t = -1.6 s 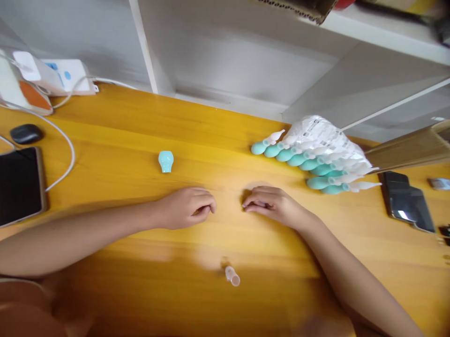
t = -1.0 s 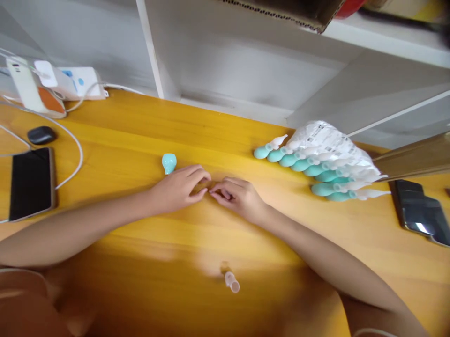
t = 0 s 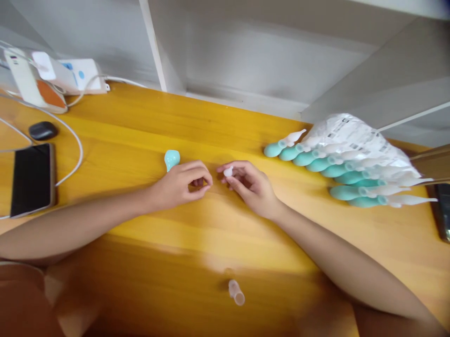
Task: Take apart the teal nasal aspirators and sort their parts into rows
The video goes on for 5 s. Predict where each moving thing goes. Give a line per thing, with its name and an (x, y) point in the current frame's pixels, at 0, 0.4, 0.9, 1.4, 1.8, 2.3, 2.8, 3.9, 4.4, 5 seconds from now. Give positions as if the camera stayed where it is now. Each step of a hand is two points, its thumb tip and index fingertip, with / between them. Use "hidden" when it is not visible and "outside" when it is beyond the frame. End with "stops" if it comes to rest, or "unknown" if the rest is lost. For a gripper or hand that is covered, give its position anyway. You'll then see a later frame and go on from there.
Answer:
white pointed nozzle tip: (228, 172) (231, 180) (219, 190) (218, 192) (219, 190) (224, 184) (225, 182) (204, 217) stops
left hand: (207, 185)/(209, 187) (213, 189)/(210, 189) (215, 193)/(212, 192) (217, 198)/(211, 194) (217, 197)/(215, 193) (216, 193)/(223, 185) (213, 189)/(226, 184) (200, 187)/(206, 193) (208, 308)/(233, 317) (203, 309)/(230, 302)
right hand: (227, 179)/(224, 170) (226, 186)/(228, 178) (218, 199)/(223, 188) (217, 201)/(223, 193) (220, 199)/(224, 191) (225, 189)/(228, 185) (226, 188)/(230, 184) (210, 220)/(205, 218) (226, 199)/(217, 204) (219, 192)/(206, 186)

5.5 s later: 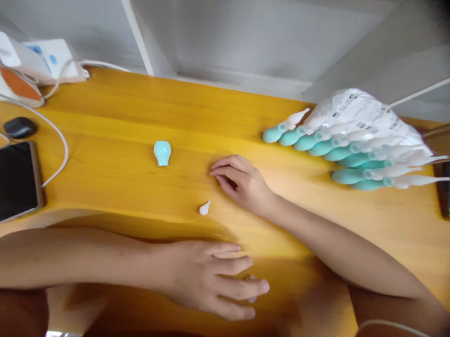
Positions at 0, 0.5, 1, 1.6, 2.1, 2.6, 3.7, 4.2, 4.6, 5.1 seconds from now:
clear aspirator tube body: (251, 288) (252, 271) (204, 175) (201, 176) (205, 189) (205, 191) (205, 191) (204, 190) (204, 187) (201, 178)
tiny white valve: hidden hidden hidden (216, 173) (215, 182) (210, 190) hidden hidden hidden hidden
left hand: (230, 304)/(249, 312) (244, 269)/(233, 275) (204, 181)/(212, 166) (208, 183)/(203, 177) (212, 198)/(208, 190) (212, 200)/(207, 195) (214, 201)/(207, 195) (214, 200)/(206, 195) (213, 197)/(206, 189) (206, 182)/(203, 181)
right hand: (217, 176)/(207, 177) (220, 171)/(213, 172) (217, 173)/(214, 174) (219, 175)/(216, 173) (214, 187)/(218, 183) (208, 197)/(213, 191) (213, 195)/(215, 194) (214, 195)/(211, 192) (222, 182)/(215, 182) (207, 220)/(202, 212)

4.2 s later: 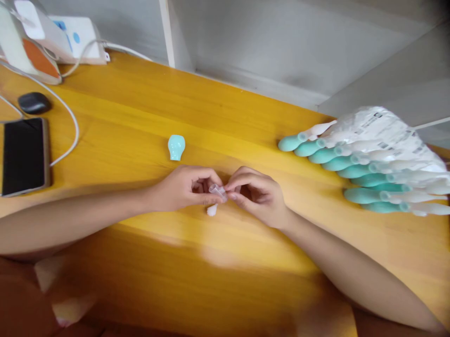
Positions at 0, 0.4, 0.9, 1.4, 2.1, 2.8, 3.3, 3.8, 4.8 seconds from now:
clear aspirator tube body: (217, 190) (218, 187) (216, 177) (215, 178) (216, 181) (218, 182) (217, 179) (216, 178) (214, 188)
white pointed nozzle tip: (212, 211) (212, 211) (213, 214) (238, 186) (236, 192) (237, 173) (235, 172) (233, 180) (227, 189)
left hand: (227, 202)/(218, 195) (228, 198)/(219, 189) (223, 182)/(217, 180) (221, 190)/(219, 180) (223, 192)/(216, 184) (227, 193)/(219, 184) (224, 188)/(228, 181) (227, 180)/(218, 180) (223, 192)/(206, 189)
right hand: (228, 196)/(225, 193) (236, 184)/(230, 183) (214, 221)/(210, 212) (232, 192)/(228, 176) (230, 200)/(225, 186) (244, 174)/(234, 170) (237, 180)/(239, 172) (235, 186)/(232, 177) (234, 193)/(229, 190)

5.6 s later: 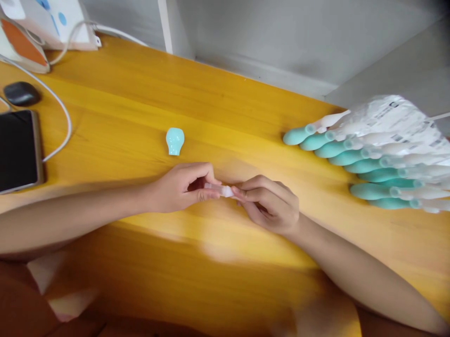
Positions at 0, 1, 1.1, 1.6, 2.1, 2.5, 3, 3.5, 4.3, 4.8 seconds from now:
teal aspirator bulb: (174, 140) (177, 145) (178, 145) (181, 140) (184, 132) (200, 171) (198, 172) (198, 174) (199, 176) (199, 178)
clear aspirator tube body: (213, 189) (222, 178) (225, 169) (227, 164) (232, 164) (225, 169) (223, 177) (221, 175) (220, 181) (219, 184)
white pointed nozzle tip: (227, 191) (237, 175) (240, 168) (243, 163) (247, 159) (242, 166) (238, 175) (236, 175) (230, 184) (229, 187)
left hand: (223, 195)/(207, 192) (199, 170)/(200, 164) (186, 156)/(189, 148) (183, 147)/(197, 137) (190, 134)/(188, 114) (213, 180)/(213, 170) (214, 179)/(214, 169) (205, 183)/(207, 169) (217, 187)/(214, 176) (218, 189)/(213, 180)
right hand: (235, 194)/(234, 197) (240, 179)/(239, 175) (243, 174)/(245, 169) (245, 168)/(246, 165) (254, 160)/(252, 161) (247, 170)/(245, 164) (233, 181)/(231, 173) (232, 184)/(228, 173) (228, 191)/(228, 189) (228, 194)/(227, 189)

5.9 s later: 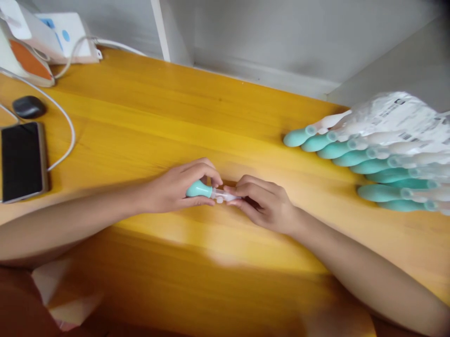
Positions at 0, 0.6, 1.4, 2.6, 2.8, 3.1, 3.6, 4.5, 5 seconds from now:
teal aspirator bulb: (198, 189) (203, 196) (212, 185) (286, 166) (300, 162) stops
clear aspirator tube body: (219, 196) (218, 197) (232, 177) (318, 156) stops
white pointed nozzle tip: (229, 198) (227, 199) (248, 171) (334, 151) stops
left hand: (217, 205)/(219, 189) (215, 206)/(227, 187) (214, 199)/(224, 177) (205, 195)/(213, 201) stops
right hand: (230, 203)/(226, 199) (229, 204)/(221, 199) (247, 177)/(234, 173) (283, 187)/(273, 192) (223, 200)/(223, 204) (230, 200)/(223, 202) (228, 201)/(222, 202) (299, 172)/(284, 170) (397, 155)/(331, 145)

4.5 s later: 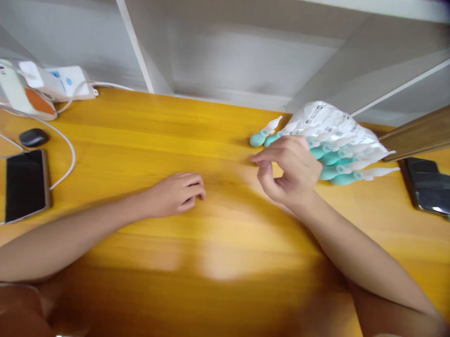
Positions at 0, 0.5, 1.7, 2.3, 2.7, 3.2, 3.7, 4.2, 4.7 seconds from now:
teal aspirator bulb: (263, 158) (263, 158) (194, 179) (191, 187) (192, 185) (194, 187) (194, 189) (191, 183) (188, 187)
clear aspirator tube body: (273, 152) (273, 152) (211, 180) (211, 185) (210, 182) (210, 184) (212, 186) (208, 182) (209, 186)
white pointed nozzle tip: (282, 146) (282, 146) (219, 180) (218, 183) (215, 180) (215, 181) (218, 184) (215, 180) (217, 186)
left hand: (195, 194)/(202, 200) (195, 195)/(202, 200) (188, 184)/(200, 176) (198, 186)/(196, 182) (199, 183)/(197, 181) (199, 185)/(197, 182) (202, 187)/(199, 184) (196, 182)/(196, 178) (195, 190)/(194, 182)
right hand: (255, 161)/(248, 163) (301, 140)/(272, 141) (221, 176)/(219, 175) (216, 188)/(207, 182) (219, 190)/(206, 179) (218, 192)/(205, 191) (222, 191)/(205, 187) (216, 193)/(206, 191) (217, 183)/(217, 184)

